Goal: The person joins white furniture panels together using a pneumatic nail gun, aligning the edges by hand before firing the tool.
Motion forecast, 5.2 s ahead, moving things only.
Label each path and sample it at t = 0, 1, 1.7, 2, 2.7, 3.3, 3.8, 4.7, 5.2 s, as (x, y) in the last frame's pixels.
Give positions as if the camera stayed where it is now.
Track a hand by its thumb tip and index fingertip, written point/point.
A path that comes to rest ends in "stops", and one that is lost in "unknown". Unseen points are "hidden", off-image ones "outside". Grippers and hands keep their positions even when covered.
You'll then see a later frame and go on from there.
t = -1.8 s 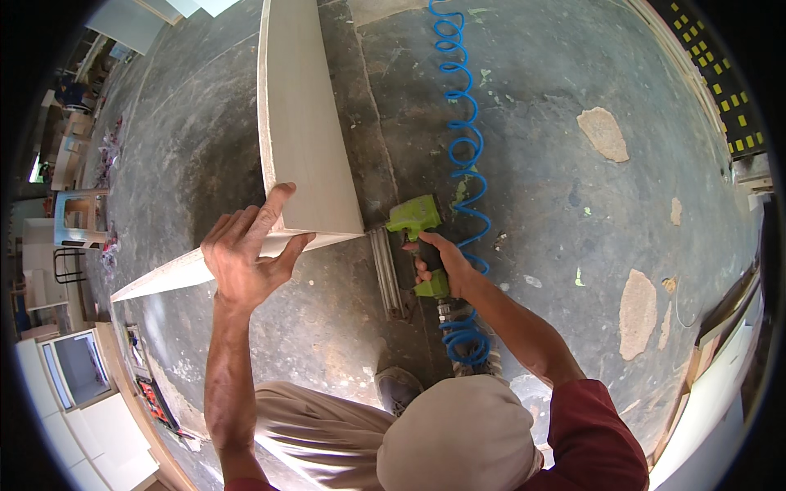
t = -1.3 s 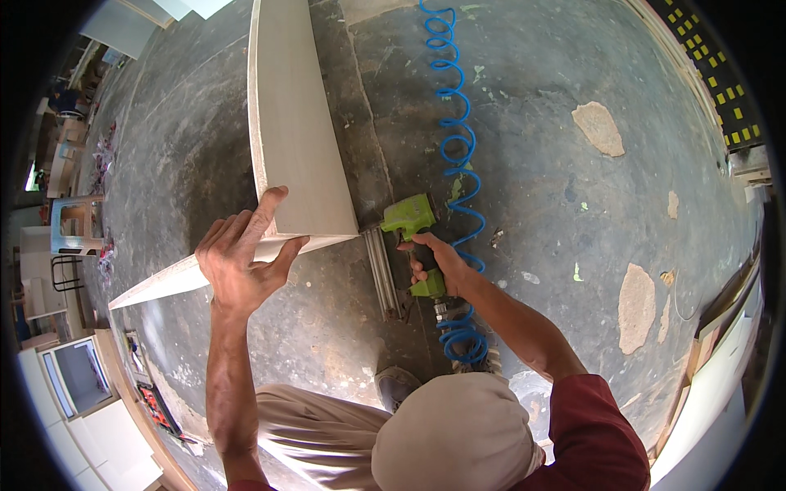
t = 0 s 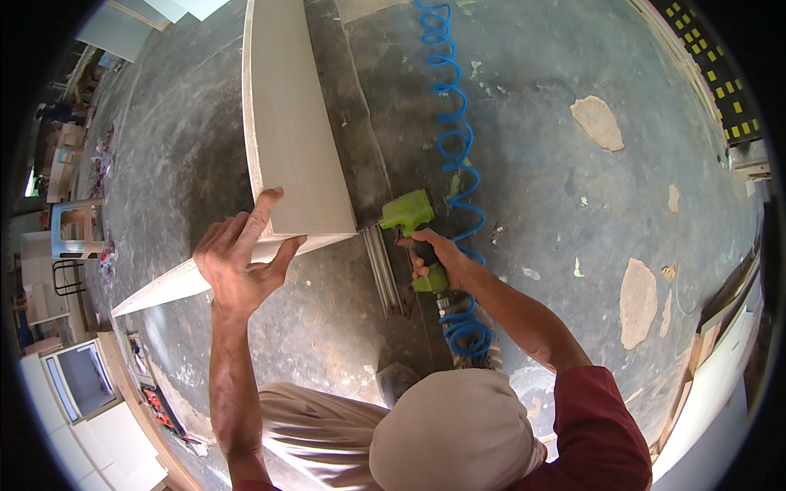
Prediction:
left hand: (293, 237)/(276, 187) (290, 242)/(270, 191) (290, 240)/(272, 191) (291, 241)/(271, 190) (289, 238)/(274, 189) (290, 241)/(271, 190) (286, 244)/(269, 189) (278, 240)/(265, 182) (277, 238)/(264, 182)

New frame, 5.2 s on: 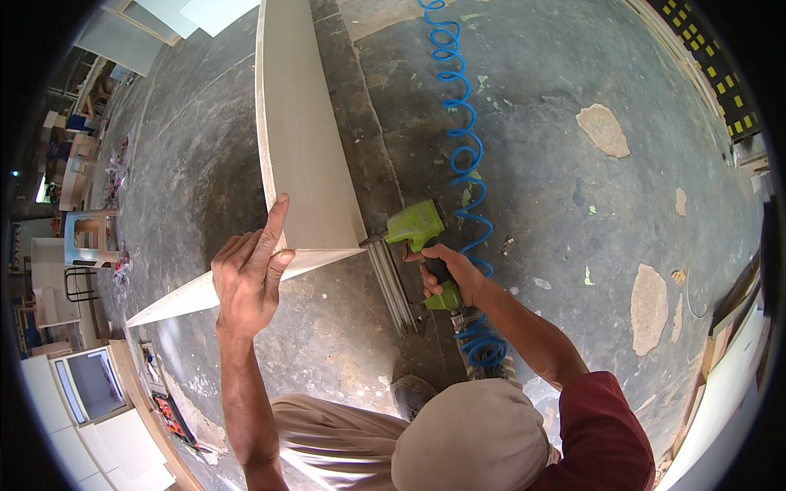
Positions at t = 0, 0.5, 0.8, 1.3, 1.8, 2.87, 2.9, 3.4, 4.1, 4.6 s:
green pneumatic nail gun: (415, 257) (415, 256) (415, 257) (412, 257) (410, 256) (405, 255) (405, 255) (406, 254) (404, 255) (485, 184)
left hand: (296, 251)/(283, 198) (297, 251)/(282, 198) (298, 252)/(284, 198) (298, 252)/(283, 198) (297, 252)/(282, 198) (286, 250)/(275, 198) (286, 250)/(275, 198) (285, 248)/(275, 198) (287, 249)/(272, 197) (309, 244)/(280, 246)
right hand: (428, 251)/(408, 261) (428, 251)/(410, 263) (429, 251)/(409, 262) (428, 254)/(405, 264) (426, 253)/(405, 264) (426, 255)/(394, 263) (426, 255)/(393, 263) (426, 254)/(397, 266) (425, 256)/(396, 267) (482, 207)/(494, 188)

